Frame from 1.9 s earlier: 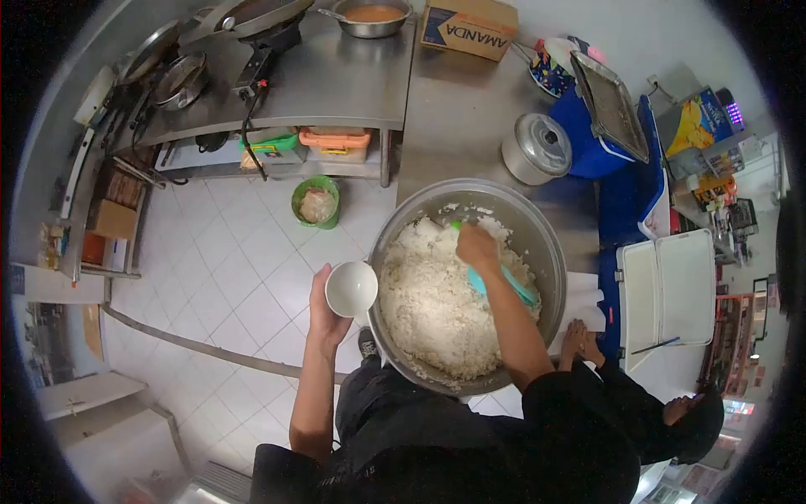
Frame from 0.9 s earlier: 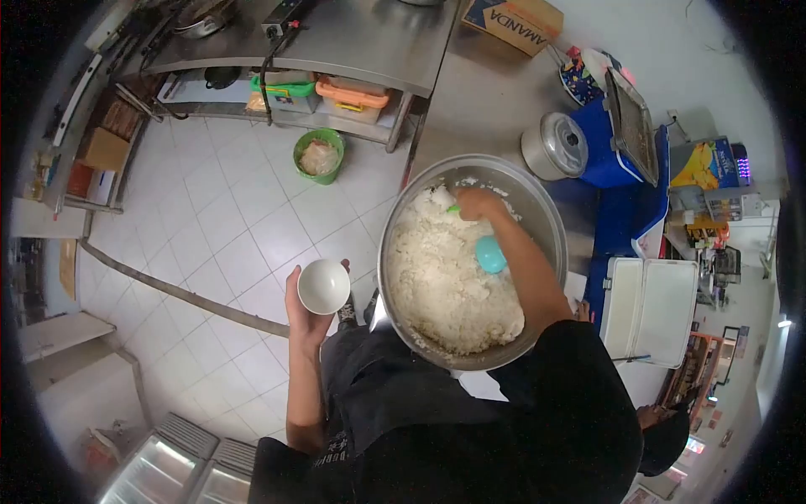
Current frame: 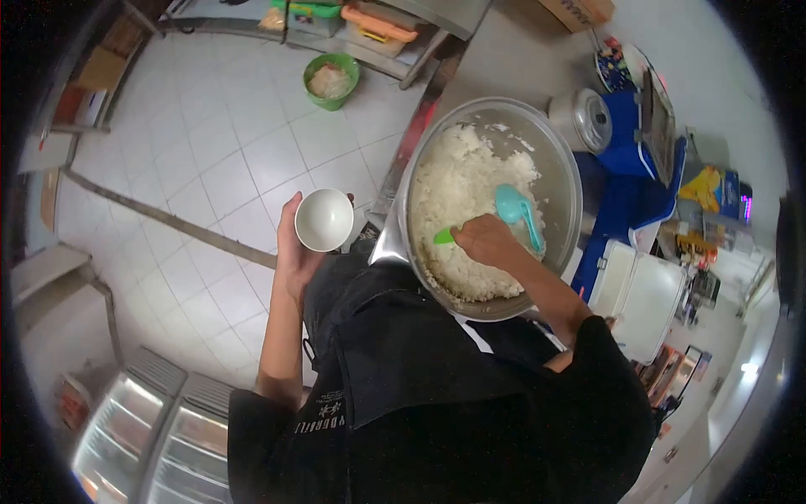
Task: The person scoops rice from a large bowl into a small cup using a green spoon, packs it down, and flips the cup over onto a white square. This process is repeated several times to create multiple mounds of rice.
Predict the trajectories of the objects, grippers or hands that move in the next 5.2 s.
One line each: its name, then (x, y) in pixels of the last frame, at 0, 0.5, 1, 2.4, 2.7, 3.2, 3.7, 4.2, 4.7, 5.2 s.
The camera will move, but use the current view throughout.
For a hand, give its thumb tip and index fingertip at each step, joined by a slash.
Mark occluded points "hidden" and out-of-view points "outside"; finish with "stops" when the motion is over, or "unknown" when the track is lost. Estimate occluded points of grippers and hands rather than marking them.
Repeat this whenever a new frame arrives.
small white cup: (324, 220) (310, 223) (304, 227) (345, 220) (444, 222) (482, 207) (480, 173) (467, 188) (481, 210) (487, 214)
green plastic spoon: (445, 236) (442, 247) (450, 229) (459, 261) (470, 244) (488, 211) (436, 234) (473, 280) (513, 220) (505, 220)
left hand: (294, 191)/(336, 194) (281, 200)/(322, 196) (274, 206)/(318, 199) (305, 186)/(354, 182) (446, 195)/(443, 192) (487, 172)/(496, 184) (471, 142)/(493, 145) (463, 157)/(481, 162) (479, 182)/(493, 192) (488, 189)/(505, 196)
right hand: (465, 237)/(463, 234) (456, 247)/(457, 244) (472, 241)/(464, 232) (480, 270)/(472, 271) (521, 249)/(510, 242) (493, 237)/(499, 214) (462, 250)/(451, 234) (491, 284)/(477, 272) (520, 250)/(523, 236) (513, 246)/(508, 232)

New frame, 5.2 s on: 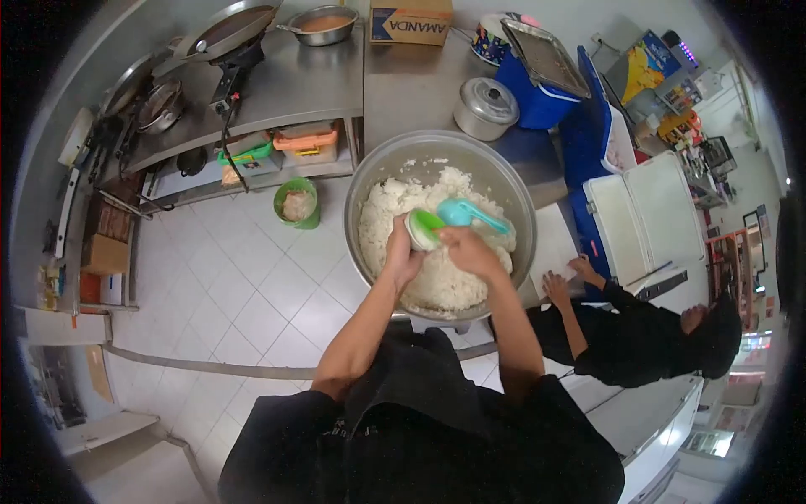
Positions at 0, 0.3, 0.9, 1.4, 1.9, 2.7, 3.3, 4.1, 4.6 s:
small white cup: (419, 231) (421, 227) (497, 232) (565, 246) (506, 291) (328, 278) (339, 251) (327, 261) (328, 278)
green plastic spoon: (428, 226) (427, 224) (543, 335) (532, 415) (549, 343) (432, 199) (421, 220) (406, 248) (397, 231)
left hand: (406, 212)/(425, 209) (403, 208)/(420, 205) (479, 212)/(501, 206) (571, 252)/(573, 236) (520, 286)/(500, 269) (297, 266)/(325, 259) (309, 238)/(335, 232) (298, 246)/(327, 236) (298, 268)/(324, 257)
right hand: (447, 240)/(440, 233) (434, 237)/(429, 232) (554, 342)/(544, 351) (537, 412)/(528, 413) (560, 358)/(561, 343) (448, 199)/(450, 195) (407, 190)/(406, 191) (426, 241)/(432, 240) (419, 229)/(425, 228)

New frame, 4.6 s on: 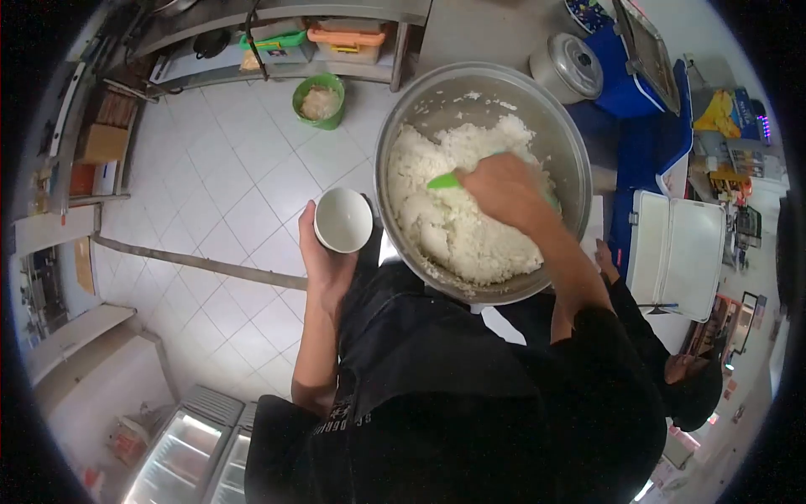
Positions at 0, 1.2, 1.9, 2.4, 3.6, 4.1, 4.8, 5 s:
small white cup: (343, 220) (344, 216) (328, 222) (328, 188) (487, 168) (476, 172) (397, 181) (392, 180)
green plastic spoon: (445, 181) (452, 223) (438, 223) (467, 246) (503, 151) (476, 168) (442, 224) (438, 249)
left hand: (307, 201)/(343, 191) (310, 195)/(342, 188) (294, 206)/(328, 196) (284, 174)/(322, 160) (479, 135)/(495, 139) (467, 141)/(486, 146) (372, 142)/(404, 140) (368, 145)/(400, 146)
right hand: (474, 189)/(480, 190) (479, 225)/(484, 224) (469, 222)/(453, 216) (476, 243)/(467, 244) (528, 191)/(527, 158) (506, 199)/(498, 177) (473, 237)/(456, 219) (464, 256)/(442, 241)

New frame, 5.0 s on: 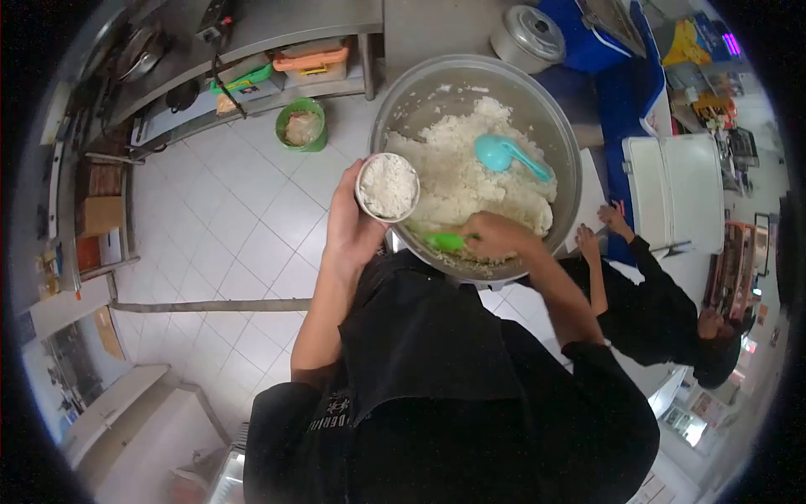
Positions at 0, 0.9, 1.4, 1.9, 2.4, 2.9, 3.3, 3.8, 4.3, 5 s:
small white cup: (387, 188) (477, 183) (574, 206) (591, 199) (583, 266) (343, 255) (354, 243) (393, 252) (386, 250) (401, 248)
green plastic spoon: (446, 241) (486, 178) (585, 287) (537, 356) (581, 278) (458, 214) stops
teal plastic scoop: (501, 154) (501, 154) (501, 154) (501, 154) (501, 154) (499, 152) (497, 153) (414, 141) (437, 112) (411, 156)
left hand: (357, 161)/(386, 155) (466, 154)/(489, 157) (564, 180)/(584, 185) (594, 208)/(600, 191) (593, 259)/(578, 238) (298, 249)/(327, 230) (318, 231)/(353, 218) (347, 238)/(384, 222) (346, 242)/(372, 225) (361, 232)/(387, 223)
right hand: (471, 241)/(447, 232) (497, 216)/(499, 183) (595, 309)/(611, 295) (547, 356)/(543, 357) (607, 298)/(601, 292) (522, 158)/(528, 142) (516, 155)/(518, 139) (425, 153)/(427, 123) (434, 124)/(447, 108) (416, 170)/(420, 151)

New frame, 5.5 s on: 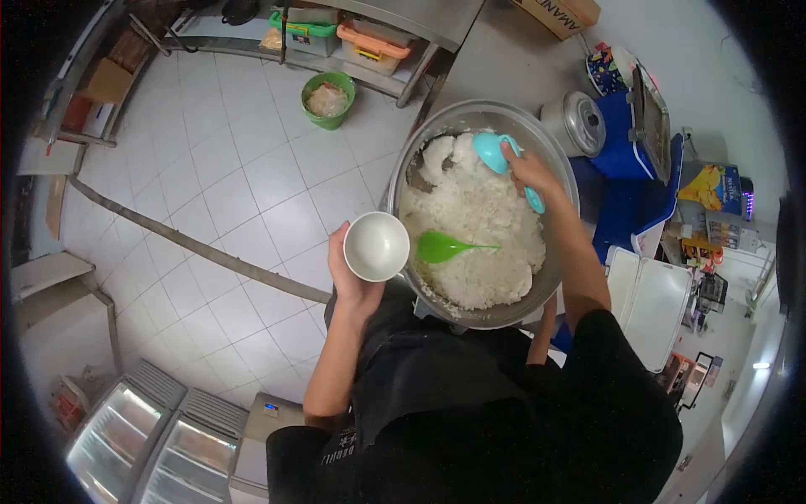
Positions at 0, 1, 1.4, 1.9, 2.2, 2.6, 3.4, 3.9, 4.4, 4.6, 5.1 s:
small white cup: (377, 246) (386, 248) (392, 224) (491, 189) (500, 202) (481, 200) (493, 194) (494, 201) (484, 197) (480, 205) (476, 193)
teal plastic scoop: (497, 154) (441, 186) (467, 193) (522, 189) (523, 200) (511, 214) (514, 192) (524, 190) (533, 165) (491, 183) (493, 193)
left hand: (342, 220)/(372, 217) (350, 221)/(386, 219) (363, 209)/(383, 202) (477, 164)/(499, 165) (494, 174)/(510, 174) (473, 169)/(488, 172) (484, 172)/(505, 169) (486, 170)/(502, 169) (470, 165)/(489, 166) (471, 172)/(491, 176) (467, 165)/(485, 165)
right hand: (497, 142)/(507, 171) (432, 174)/(444, 186) (469, 183)/(477, 200) (556, 197)/(544, 208) (567, 199)/(547, 229) (556, 199)/(536, 223) (539, 218)/(534, 199) (546, 226)/(541, 217) (544, 201)/(535, 205) (503, 213)/(504, 216) (505, 231)/(507, 226)

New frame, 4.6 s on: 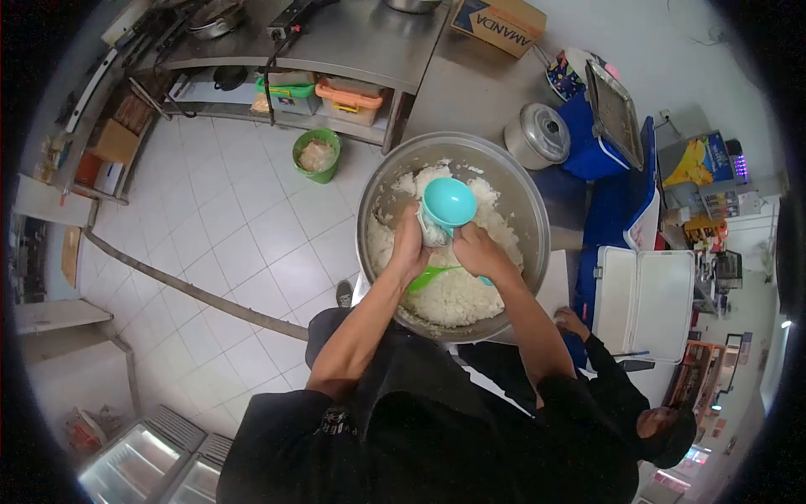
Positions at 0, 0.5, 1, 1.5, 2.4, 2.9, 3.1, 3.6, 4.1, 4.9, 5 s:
small white cup: (432, 226) (428, 215) (426, 221) (463, 210) (588, 289) (419, 217) (404, 189) (314, 202) (323, 257) (341, 284) (349, 287)
teal plastic scoop: (450, 207) (451, 215) (448, 216) (579, 308) (486, 439) (539, 303) (471, 252) (467, 176) (404, 219) (394, 239) (394, 238)
left hand: (417, 198)/(438, 198) (414, 192)/(433, 190) (415, 194)/(434, 196) (445, 189)/(477, 191) (592, 296)/(594, 272) (390, 205)/(411, 185) (378, 169)/(403, 161) (286, 187)/(305, 175) (297, 241)/(315, 236) (320, 267)/(343, 260) (324, 267)/(349, 262)
right hand: (454, 228)/(460, 233) (458, 244)/(463, 241) (454, 230)/(456, 245) (574, 319)/(555, 322) (481, 441)/(472, 439) (554, 319)/(563, 302) (493, 263)/(498, 246) (475, 173)/(478, 180) (413, 203)/(424, 208) (411, 245)/(417, 224) (410, 245)/(417, 226)

